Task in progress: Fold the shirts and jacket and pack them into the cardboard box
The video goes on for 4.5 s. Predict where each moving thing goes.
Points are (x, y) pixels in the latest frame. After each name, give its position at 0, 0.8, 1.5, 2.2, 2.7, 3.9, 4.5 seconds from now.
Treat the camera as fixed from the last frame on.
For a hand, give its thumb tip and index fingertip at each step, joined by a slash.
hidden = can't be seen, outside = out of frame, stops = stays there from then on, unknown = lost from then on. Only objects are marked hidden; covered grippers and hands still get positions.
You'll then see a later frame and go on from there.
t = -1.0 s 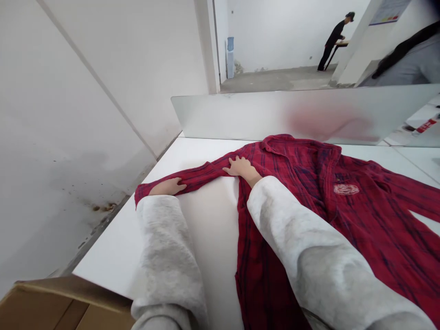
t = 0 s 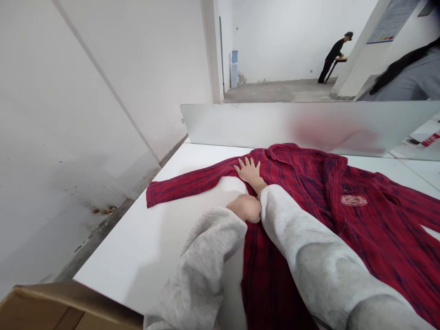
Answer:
red plaid shirt: (333, 234) (329, 230) (321, 227) (318, 240) (331, 243) (314, 228) (304, 215)
left hand: (253, 216)/(253, 215) (235, 182)/(235, 179) (277, 206)/(271, 190) (275, 205)/(273, 190) (312, 200)/(305, 195) (318, 184)/(315, 180) (311, 181)/(306, 187)
right hand: (235, 165)/(239, 159) (239, 167)/(238, 160) (263, 158)/(257, 150) (341, 256)/(327, 232) (351, 237)/(336, 226) (339, 168)/(340, 160) (312, 149)/(309, 146)

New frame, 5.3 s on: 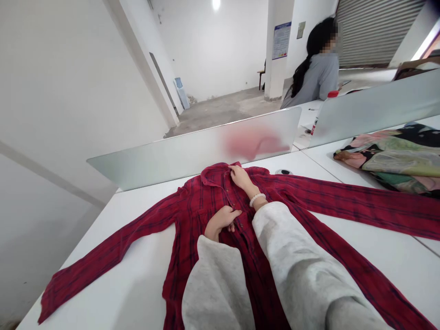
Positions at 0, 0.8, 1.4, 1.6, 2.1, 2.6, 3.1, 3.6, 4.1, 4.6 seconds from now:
red plaid shirt: (244, 238) (243, 234) (234, 233) (234, 233) (239, 233) (240, 230) (240, 229) stops
left hand: (241, 212)/(237, 221) (220, 199)/(224, 196) (222, 189)/(220, 181) (223, 183)/(223, 179) (212, 178)/(211, 174) (209, 176)/(208, 174) (213, 177)/(212, 176) (209, 178)/(206, 174) (208, 175)/(209, 173) (213, 173)/(214, 174)

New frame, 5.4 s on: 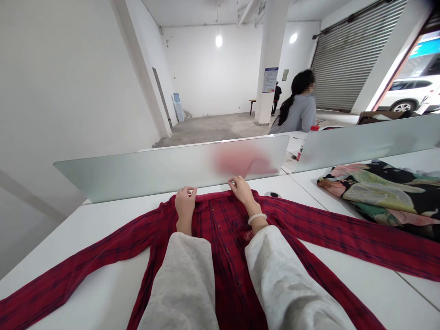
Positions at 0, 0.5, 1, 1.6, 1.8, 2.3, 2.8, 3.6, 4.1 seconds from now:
left hand: (196, 190)/(195, 191) (190, 189)/(190, 184) (201, 197)/(204, 194) (204, 195)/(208, 187) (204, 195)/(206, 193) (205, 190)/(207, 184) (197, 195)/(202, 189) (202, 190)/(203, 185) (209, 195)/(215, 190)
right hand: (229, 184)/(228, 184) (231, 184)/(231, 176) (222, 194)/(216, 189) (220, 191)/(217, 188) (221, 191)/(215, 185) (215, 201)/(211, 193) (214, 201)/(212, 197) (211, 198)/(213, 201) (216, 199)/(213, 196)

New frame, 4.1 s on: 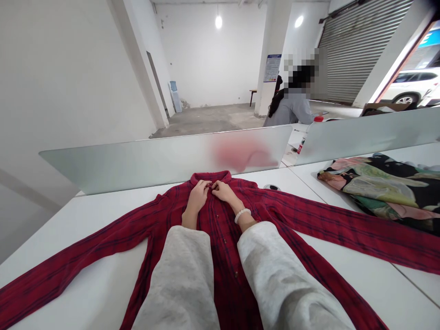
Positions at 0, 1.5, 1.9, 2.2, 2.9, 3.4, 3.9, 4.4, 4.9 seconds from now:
red plaid shirt: (222, 243) (232, 275) (236, 289) (236, 287) (237, 291) (243, 307) (245, 310) (244, 306) outside
left hand: (207, 187)/(213, 183) (218, 236)/(223, 233) (219, 234)/(222, 236) (220, 232)/(224, 232) (230, 236)/(228, 219) (225, 242)/(227, 231) (227, 241)/(227, 238) (223, 233)/(218, 216) unknown
right hand: (214, 192)/(211, 188) (232, 235)/(226, 224) (238, 299)/(226, 269) (240, 304)/(230, 287) outside outside outside outside outside

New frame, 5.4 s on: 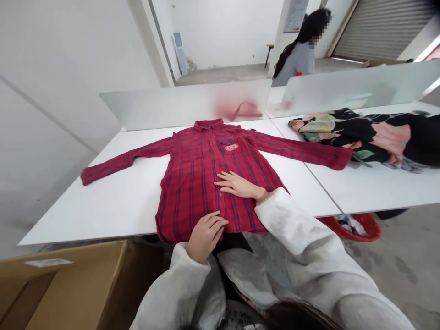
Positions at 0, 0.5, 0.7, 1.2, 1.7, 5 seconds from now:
left hand: (221, 227)/(229, 224) (222, 226)/(229, 216) (225, 226)/(228, 207) (226, 236)/(226, 211) (227, 234)/(226, 211) unknown
right hand: (222, 190)/(215, 184) (290, 153)/(293, 145) (331, 165)/(344, 164) (325, 143)/(328, 142) (224, 170)/(212, 162) (235, 150)/(237, 143)

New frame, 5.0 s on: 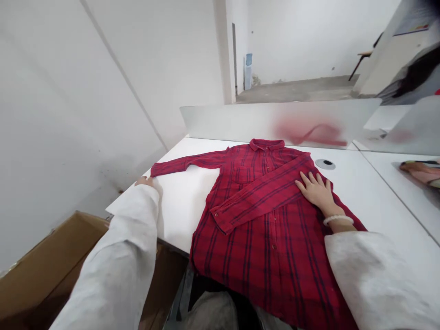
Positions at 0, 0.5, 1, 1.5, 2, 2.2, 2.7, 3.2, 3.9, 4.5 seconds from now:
right hand: (297, 181)/(301, 172) (266, 186)/(263, 173) unknown

